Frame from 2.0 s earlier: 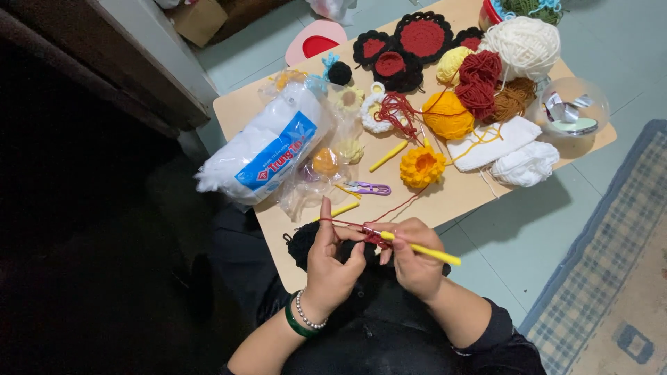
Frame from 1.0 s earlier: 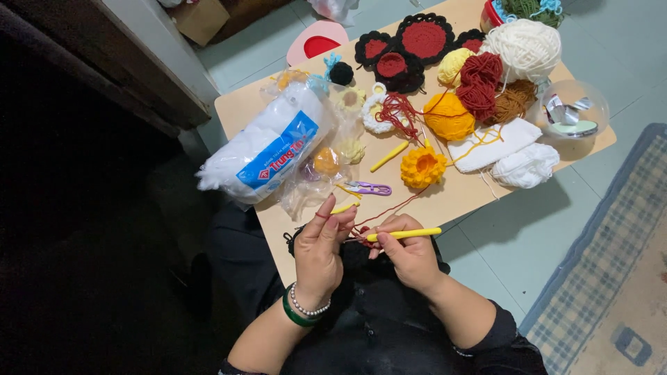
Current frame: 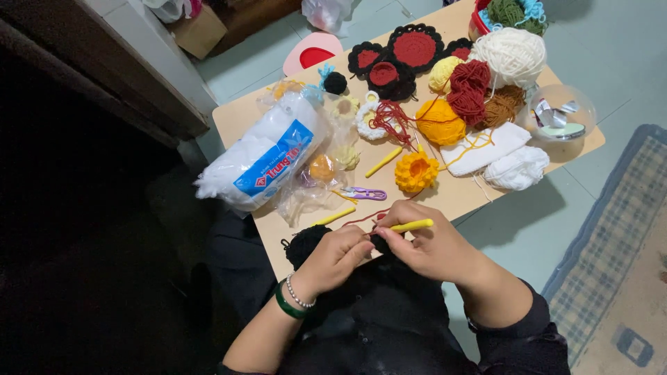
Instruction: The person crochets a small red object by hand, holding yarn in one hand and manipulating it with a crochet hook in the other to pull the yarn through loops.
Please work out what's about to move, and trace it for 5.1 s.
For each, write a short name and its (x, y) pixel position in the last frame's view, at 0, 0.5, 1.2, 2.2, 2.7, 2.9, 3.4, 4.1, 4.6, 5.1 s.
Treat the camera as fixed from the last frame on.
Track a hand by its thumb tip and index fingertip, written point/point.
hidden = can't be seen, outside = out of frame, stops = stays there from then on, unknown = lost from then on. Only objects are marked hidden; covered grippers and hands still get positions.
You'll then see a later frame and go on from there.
yellow crochet hook: (404, 227) (409, 227) (409, 243) (412, 208) (416, 222) (422, 250) (419, 275) (388, 292) (392, 295) (397, 307)
small red and black crochet piece: (378, 237) (367, 236) (368, 233) (378, 257) (376, 253) (374, 254) (362, 245) (366, 245) (363, 250) (360, 246)
left hand: (369, 243)/(368, 258) (384, 249)/(365, 214) (375, 241)/(357, 200) (363, 258)/(368, 223) (361, 256)/(363, 222) (360, 257)/(359, 219) (365, 257)/(342, 207) (363, 262)/(353, 217) (351, 266)/(365, 222) (351, 261)/(361, 220)
right hand: (382, 230)/(380, 228) (389, 223)/(387, 220) (386, 230)/(385, 227) (405, 209)/(401, 210) (398, 232)/(396, 227) (397, 252)/(388, 246) (394, 270)/(396, 260) (368, 277)/(374, 284) (370, 280)/(379, 284) (377, 291)/(383, 295)

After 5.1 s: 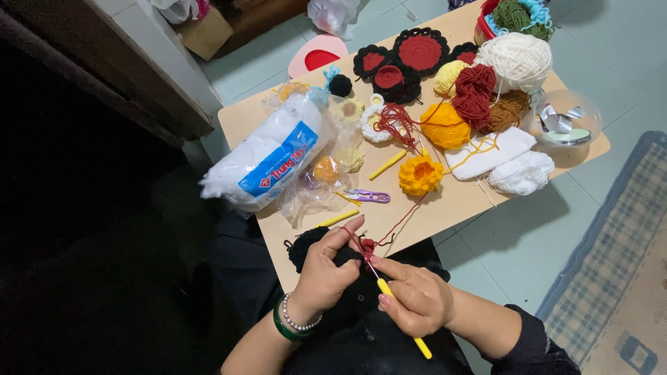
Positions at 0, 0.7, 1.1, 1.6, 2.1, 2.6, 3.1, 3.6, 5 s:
yellow crochet hook: (400, 312) (429, 288) (413, 234) (403, 237) (404, 273) (415, 251) (413, 222) (415, 217) (405, 284)
small red and black crochet piece: (365, 250) (369, 256) (371, 252) (373, 249) (373, 244) (376, 250) (383, 267) (383, 266) (368, 250)
left hand: (355, 265)/(365, 224) (356, 269)/(375, 232) (361, 260)/(372, 225) (373, 256)/(360, 213) (371, 255)/(353, 212) (373, 259)/(365, 215) (369, 274)/(378, 230) (371, 273)/(379, 233) (363, 255)/(361, 218)
right hand: (380, 296)/(387, 300) (405, 281)/(403, 278) (408, 228)/(407, 231) (399, 229)/(395, 234) (384, 262)/(390, 257) (403, 252)/(410, 245) (407, 223)/(405, 223) (400, 229)/(402, 224) (381, 275)/(386, 271)

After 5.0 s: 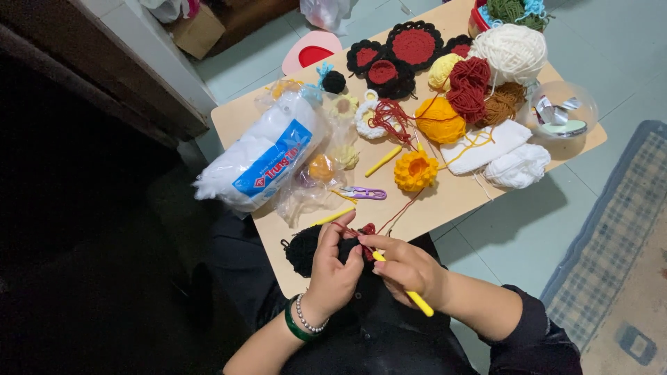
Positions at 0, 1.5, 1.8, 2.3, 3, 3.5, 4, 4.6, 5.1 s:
yellow crochet hook: (400, 280) (394, 297) (403, 294) (410, 229) (419, 228) (416, 225) (421, 226) (423, 229) (425, 230)
small red and black crochet piece: (363, 247) (361, 242) (364, 242) (369, 251) (370, 253) (372, 256) (373, 260) stops
left hand: (358, 252)/(355, 214) (348, 254)/(366, 225) (352, 254)/(370, 229) (354, 259)/(373, 235) (364, 252)/(368, 222) (360, 253)/(369, 226) (359, 256)/(373, 234) (360, 258)/(365, 225) (361, 260)/(370, 228)
right hand: (376, 272)/(381, 267) (373, 284)/(378, 285) (381, 288)/(382, 281) (402, 228)/(397, 231) (411, 223)/(409, 228) (407, 224)/(402, 223) (407, 233)/(407, 230) (411, 233)/(410, 230) (415, 233)/(414, 232)

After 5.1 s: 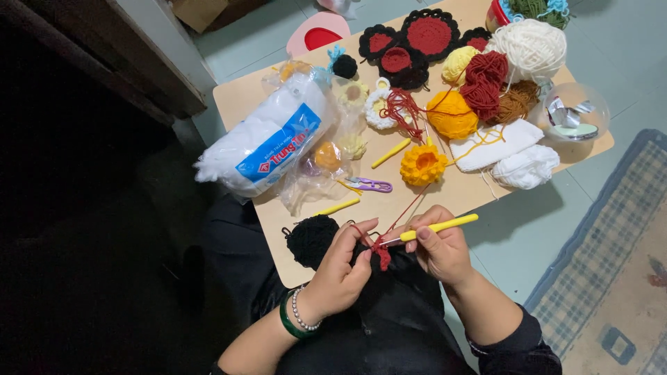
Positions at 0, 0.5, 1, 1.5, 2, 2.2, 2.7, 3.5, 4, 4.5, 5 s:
yellow crochet hook: (432, 228) (437, 239) (437, 237) (438, 235) (439, 242) (438, 248) (440, 252) (429, 238) (429, 241) (418, 233) (434, 232)
right hand: (422, 231)/(421, 230) (423, 239)/(425, 235) (428, 235)/(426, 233) (425, 233)/(425, 233) (423, 242)/(425, 235) (424, 249)/(426, 239) (422, 255)/(428, 244) (424, 237)/(423, 234) (422, 240)/(422, 237) (416, 232)/(413, 238) (426, 234)/(425, 232)

